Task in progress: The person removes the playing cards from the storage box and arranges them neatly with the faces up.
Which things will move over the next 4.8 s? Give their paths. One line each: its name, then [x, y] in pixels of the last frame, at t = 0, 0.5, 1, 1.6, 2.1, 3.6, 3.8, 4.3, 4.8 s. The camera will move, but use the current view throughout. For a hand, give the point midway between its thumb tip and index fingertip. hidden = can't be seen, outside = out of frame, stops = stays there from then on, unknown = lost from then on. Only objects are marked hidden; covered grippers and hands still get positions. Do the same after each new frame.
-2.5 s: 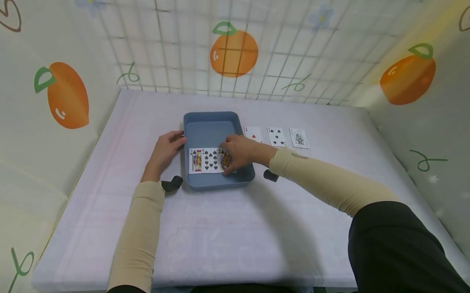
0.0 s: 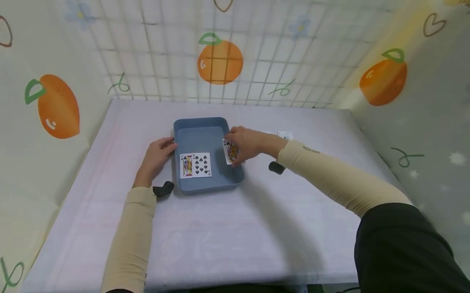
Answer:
queen playing card: [232, 151] [242, 151] [249, 153] [248, 161] [248, 165] stops
right hand: [243, 152] [252, 152] [260, 155] [260, 163] [259, 168] [256, 156] [252, 155] [237, 152] [224, 156]

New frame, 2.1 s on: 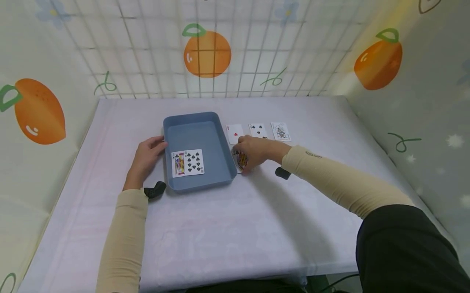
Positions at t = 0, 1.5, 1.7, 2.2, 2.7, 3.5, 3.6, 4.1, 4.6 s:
right hand: [252, 162] [248, 150] [244, 149] [228, 148] [215, 152] [204, 158] stops

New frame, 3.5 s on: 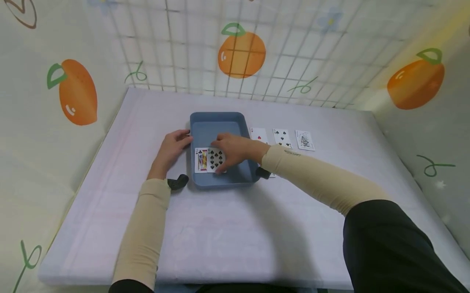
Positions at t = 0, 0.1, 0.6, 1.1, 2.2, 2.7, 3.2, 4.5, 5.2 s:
ten of spades card: [216, 160] [216, 160] [216, 159] [216, 160] [226, 153] [240, 149] [260, 148] [289, 159] [289, 165]
right hand: [229, 158] [228, 159] [225, 160] [226, 161] [237, 155] [251, 152] [271, 151] [300, 162] [300, 169]

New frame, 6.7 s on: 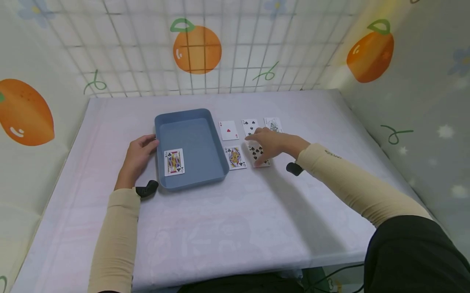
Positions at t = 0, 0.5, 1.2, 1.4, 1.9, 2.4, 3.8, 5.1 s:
right hand: [264, 152] [260, 148] [247, 145] [243, 144] [233, 144] [225, 145] [196, 152] [183, 156]

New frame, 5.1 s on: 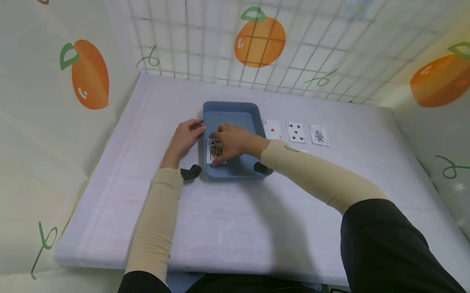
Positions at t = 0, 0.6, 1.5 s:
king playing card: [216, 151] [216, 150] [237, 144]
right hand: [228, 150] [227, 152] [248, 146]

